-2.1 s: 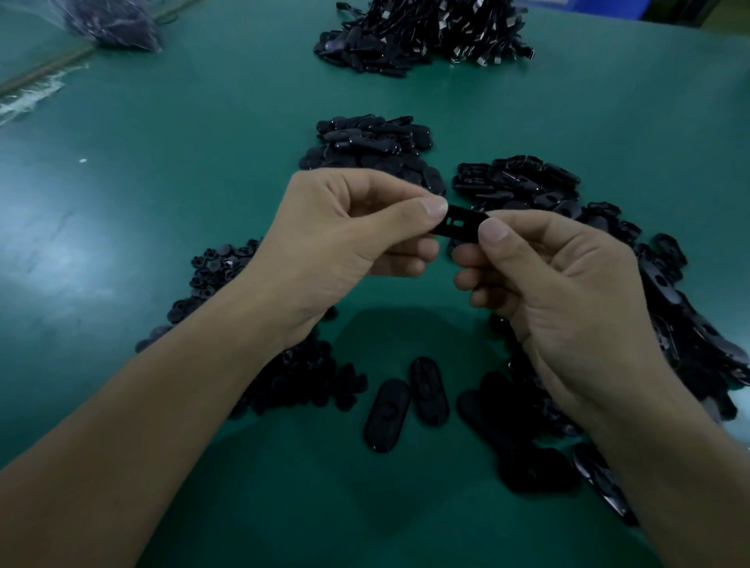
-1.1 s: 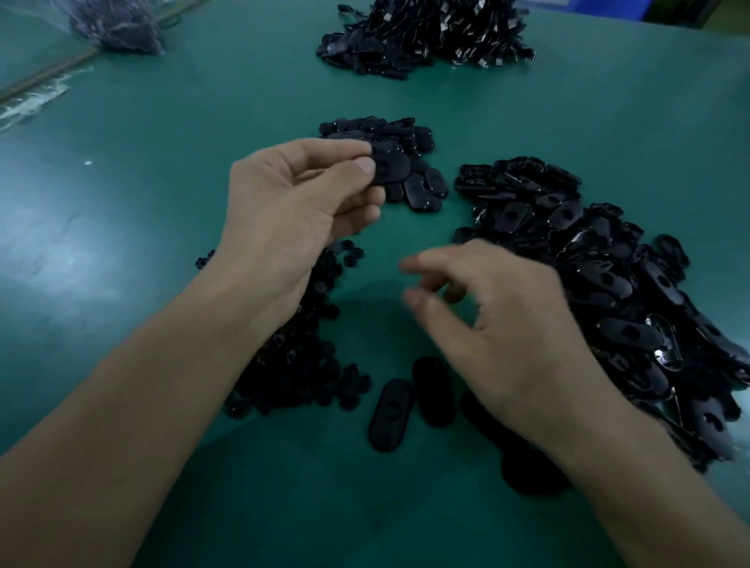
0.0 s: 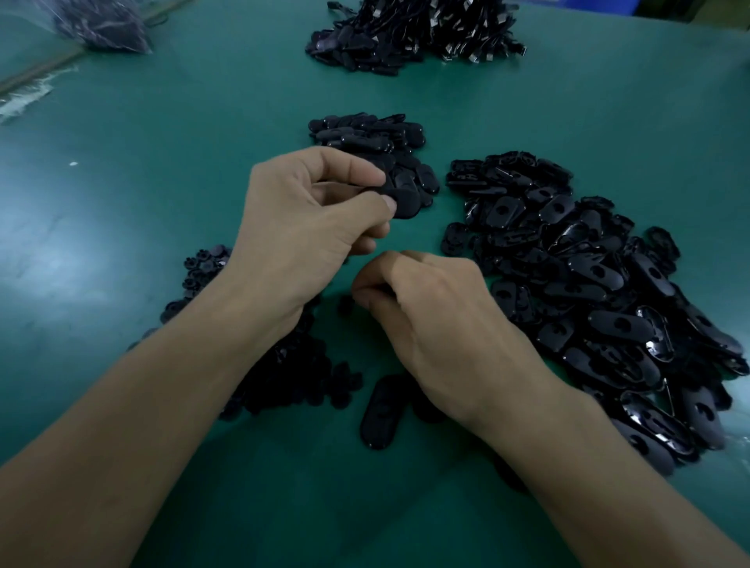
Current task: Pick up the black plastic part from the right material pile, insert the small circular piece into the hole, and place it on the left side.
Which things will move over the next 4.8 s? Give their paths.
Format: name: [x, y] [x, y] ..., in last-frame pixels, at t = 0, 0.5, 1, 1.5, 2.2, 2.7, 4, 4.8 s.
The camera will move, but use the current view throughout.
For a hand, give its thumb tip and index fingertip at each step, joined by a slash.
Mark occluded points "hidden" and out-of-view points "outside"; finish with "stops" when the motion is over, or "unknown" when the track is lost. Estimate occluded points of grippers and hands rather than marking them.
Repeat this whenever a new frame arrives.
black oval plastic part: [388, 201] [396, 209] [437, 228] [448, 235] [437, 243] [440, 243] [437, 252] [431, 257]
small black circular piece: [366, 297] [399, 270] [465, 220] [454, 227] hidden hidden hidden hidden
left hand: [388, 204]/[379, 189] [401, 216]/[389, 201] [428, 250]/[421, 224] [444, 255]/[435, 231] [445, 260]/[440, 241] [438, 250]/[428, 227] [437, 254]/[431, 235] [430, 261]/[434, 245]
right hand: [360, 286]/[357, 284] [405, 265]/[394, 261] [463, 213]/[477, 205] [450, 217]/[479, 210] [450, 236]/[452, 241] [447, 236]/[444, 215] [439, 257]/[443, 243] [433, 259]/[432, 245]

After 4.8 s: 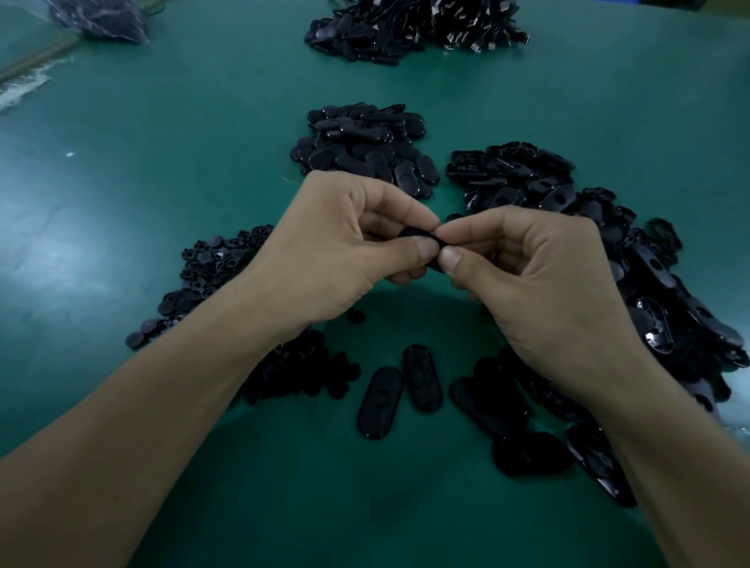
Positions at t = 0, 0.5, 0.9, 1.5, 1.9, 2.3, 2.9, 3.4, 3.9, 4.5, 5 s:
black oval plastic part: [431, 249] [438, 255] [430, 257] [437, 234] [445, 230] [442, 213] [451, 221] [437, 249] [422, 253] [435, 244] [436, 249]
small black circular piece: hidden hidden hidden hidden [459, 233] [468, 217] [464, 226] hidden hidden hidden hidden
left hand: [430, 253]/[434, 237] [432, 260]/[436, 239] [430, 261]/[433, 232] [429, 244]/[438, 221] [432, 247]/[440, 218] [431, 229]/[435, 201] [444, 245]/[446, 209] [441, 272]/[449, 245] [424, 263]/[428, 248] [432, 251]/[425, 226] [438, 257]/[427, 234]
right hand: [433, 251]/[432, 236] [437, 259]/[438, 248] [434, 254]/[435, 248] [441, 240]/[442, 223] [452, 231]/[462, 219] [469, 217]/[486, 202] [462, 221]/[512, 216] [445, 247]/[488, 258] [436, 258]/[430, 239] [443, 247]/[442, 227] [440, 251]/[447, 242]

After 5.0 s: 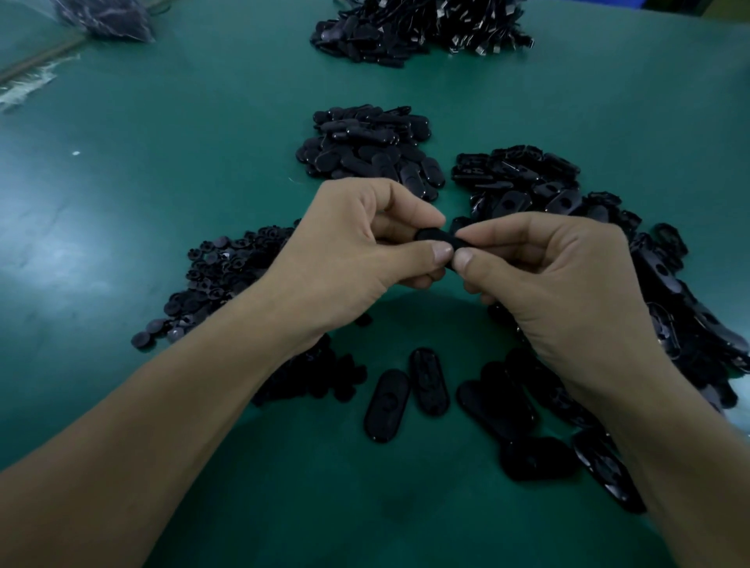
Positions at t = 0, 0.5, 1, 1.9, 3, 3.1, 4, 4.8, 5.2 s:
black oval plastic part: [446, 247] [442, 247] [442, 245] [368, 158] [308, 129] stops
black oval plastic part: [429, 381] [429, 381] [429, 381] [429, 381] [453, 311] [463, 288] [440, 224] [405, 186] [408, 190]
left hand: [445, 256]/[435, 232] [439, 256]/[434, 233] [437, 254]/[433, 233] [358, 159]/[364, 144] [392, 188]/[390, 194] [407, 204]/[400, 210] [436, 205]/[444, 217] [401, 184]/[397, 180] [404, 186]/[400, 183]
right hand: [448, 250]/[456, 240] [445, 252]/[452, 240] [447, 251]/[454, 241] [430, 273]/[437, 290] [415, 316]/[402, 295] [424, 291]/[414, 277] [454, 250]/[468, 202] [383, 308]/[376, 288] [369, 325]/[360, 320]

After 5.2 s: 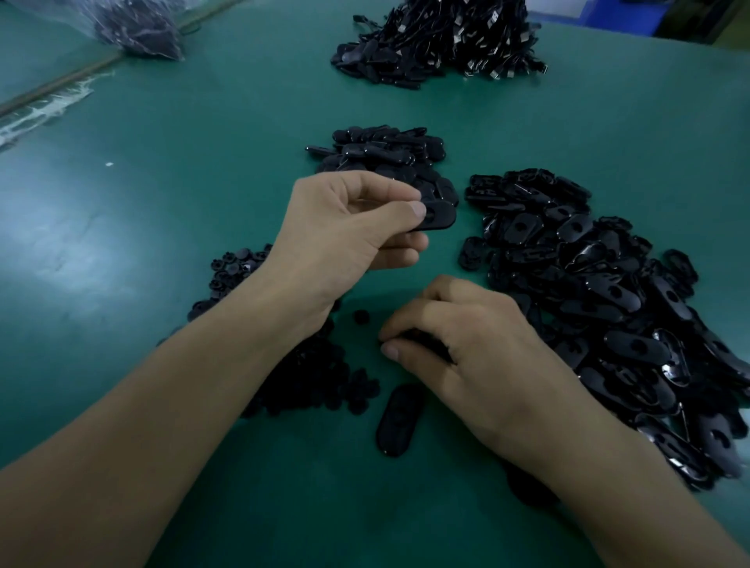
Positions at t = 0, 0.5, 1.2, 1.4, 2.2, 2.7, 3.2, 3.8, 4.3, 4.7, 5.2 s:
black oval plastic part: [423, 213] [419, 215] [420, 214] [429, 227] [450, 248] [470, 256] [475, 254] [468, 264] [444, 267] [442, 256] [462, 253]
small black circular piece: [382, 341] [374, 311] [405, 328] [409, 343] [474, 262] [472, 266] hidden hidden hidden hidden hidden
left hand: [419, 209]/[415, 206] [419, 217]/[416, 209] [418, 216]/[414, 209] [424, 241]/[423, 221] [434, 260]/[443, 244] [454, 279]/[465, 259] [456, 277]/[470, 253] [457, 280]/[474, 260] [439, 275]/[454, 256] [439, 264]/[449, 252] [454, 271]/[455, 252]
right hand: [382, 341]/[373, 335] [409, 316]/[397, 299] [408, 327]/[390, 320] [411, 341]/[392, 324] [474, 259]/[460, 236] [472, 262]/[515, 268] [482, 269]/[534, 290] [472, 277]/[525, 295] [458, 279]/[466, 284] [462, 272]/[472, 258] [463, 262]/[467, 263]

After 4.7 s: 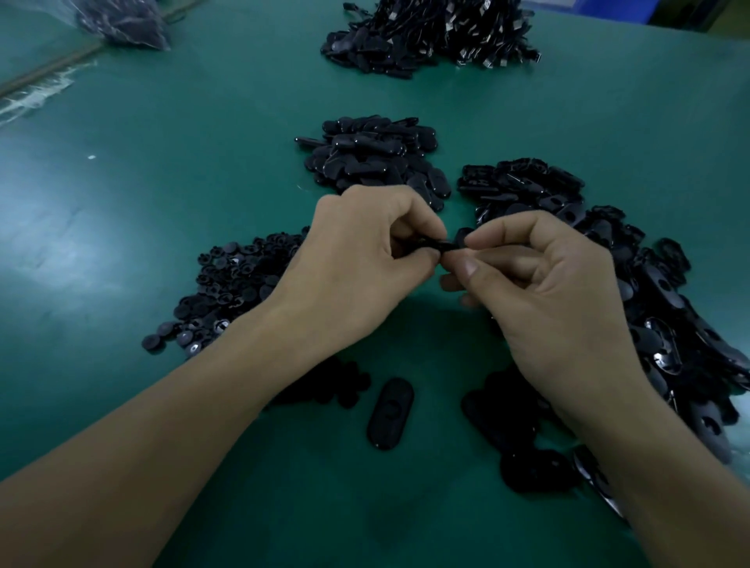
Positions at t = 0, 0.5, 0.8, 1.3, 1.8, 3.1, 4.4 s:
black oval plastic part: [435, 246] [455, 243] [466, 239] [470, 235] [460, 251] [457, 248] [431, 227]
left hand: [431, 254]/[441, 242] [447, 261]/[447, 241] [449, 263]/[460, 235] [454, 264]/[466, 233] [455, 275]/[461, 252] [454, 259]/[458, 240] [427, 227]/[424, 217]
right hand: [455, 262]/[464, 247] [456, 251]/[459, 252] [472, 242]/[469, 255] [484, 238]/[476, 250] [464, 252]/[460, 261] [462, 254]/[467, 248] [470, 248]/[466, 217]

